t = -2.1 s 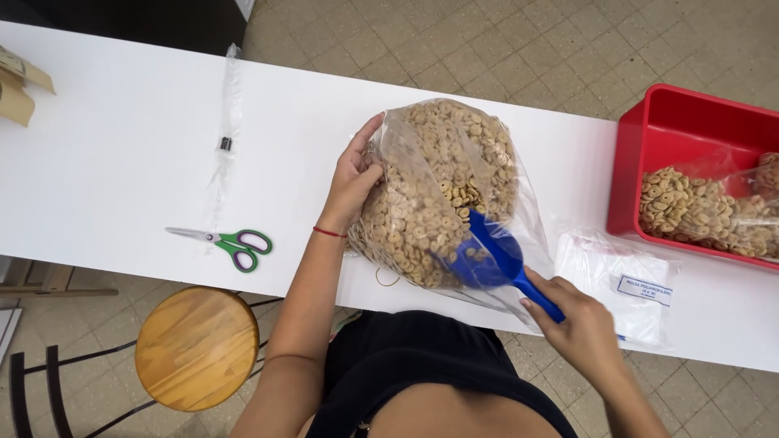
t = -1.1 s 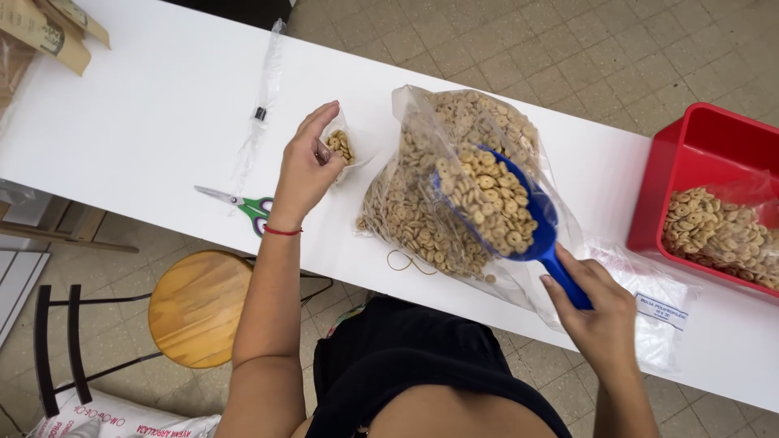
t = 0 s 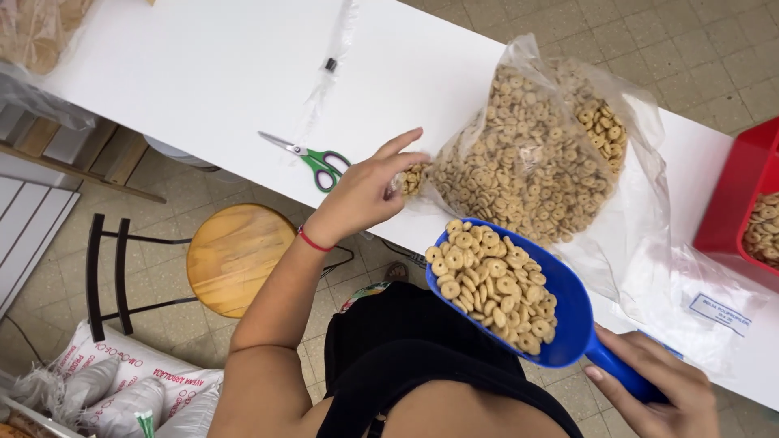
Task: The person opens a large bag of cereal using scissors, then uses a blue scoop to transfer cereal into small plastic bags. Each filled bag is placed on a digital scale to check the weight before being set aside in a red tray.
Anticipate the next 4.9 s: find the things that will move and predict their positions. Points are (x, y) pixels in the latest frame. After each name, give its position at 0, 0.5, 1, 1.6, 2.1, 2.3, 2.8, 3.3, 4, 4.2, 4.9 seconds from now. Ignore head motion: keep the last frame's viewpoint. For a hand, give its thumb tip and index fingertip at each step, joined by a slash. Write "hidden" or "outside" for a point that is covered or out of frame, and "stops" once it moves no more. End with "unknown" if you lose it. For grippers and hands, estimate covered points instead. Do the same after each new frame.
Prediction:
blue plastic scoop: (526, 302) (525, 273) (499, 255) (489, 196) (546, 212) (594, 233) (615, 246) (538, 179) (524, 180) stops
small clear bag of cereal: (410, 179) (417, 187) (402, 174) (425, 194) (424, 185) (426, 190) (446, 228) (507, 289) (702, 437) outside outside
left hand: (396, 197)/(429, 160) (393, 185)/(449, 165) (410, 217)/(460, 179) (425, 212)/(450, 149) (406, 204)/(436, 142) (404, 210)/(440, 149) (418, 245)/(471, 192) (473, 297)/(542, 250) (670, 416)/(778, 417) outside/(773, 396) outside/(726, 431)
right hand: (587, 374)/(595, 327) (571, 351)/(579, 308) (550, 322)/(552, 281) (563, 211)/(553, 213) (634, 277)/(624, 219) (699, 328)/(705, 266) (714, 307)/(684, 285) (622, 275)/(635, 255) outside outside outside

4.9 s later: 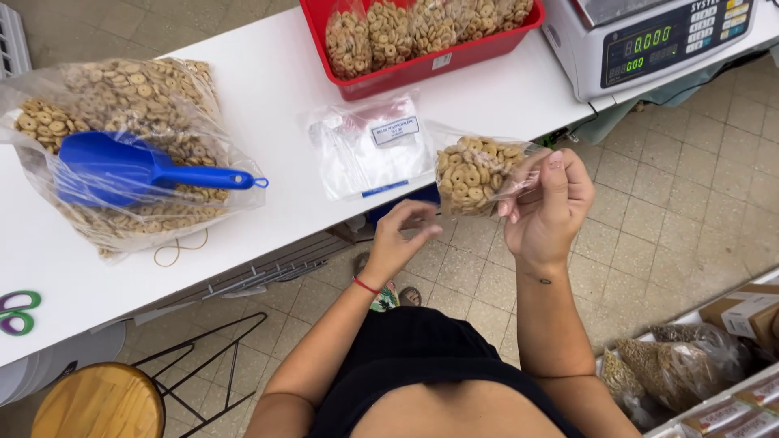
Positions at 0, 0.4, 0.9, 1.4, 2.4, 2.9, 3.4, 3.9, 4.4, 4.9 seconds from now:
small clear bag of cereal: (478, 173) (467, 126) (488, 89) (495, 104) (560, 13) outside outside outside stops
left hand: (443, 230)/(435, 207) (473, 162)/(457, 106) (491, 106)/(477, 40) (507, 109)/(480, 46) (599, 30)/outside outside outside outside outside (738, 23)/(715, 46)
right hand: (556, 156)/(535, 183) (520, 79)/(514, 116) (541, 56)/(528, 69) (555, 80)/(512, 76) (639, 8)/outside outside outside outside outside outside/(730, 64)

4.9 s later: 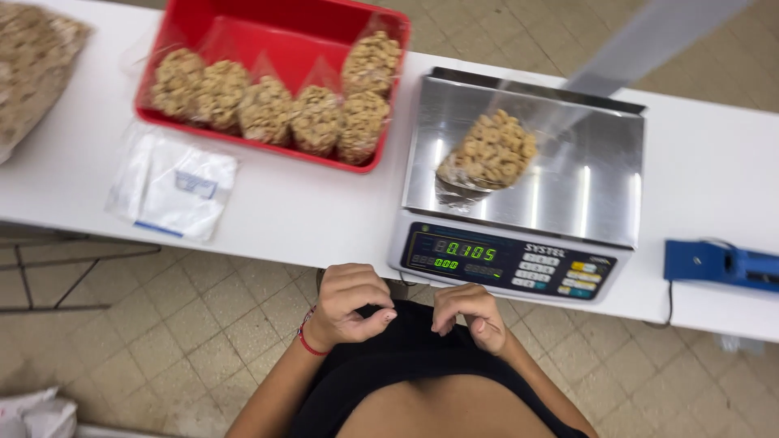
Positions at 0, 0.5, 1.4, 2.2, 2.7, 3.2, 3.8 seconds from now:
blue plastic scoop: outside outside outside (564, 192) (591, 167) (564, 178) (642, 194)
left hand: (396, 309)/(391, 312) (298, 308)/(292, 309) outside (324, 250)/(332, 200) (464, 193)/(457, 121) (458, 183)/(463, 144) (451, 175)/(449, 137)
right hand: (488, 330)/(435, 334) (320, 288)/(315, 294) outside (582, 304)/(620, 305) (725, 220)/(713, 190) (638, 236)/(656, 196) (701, 286)/(726, 249)

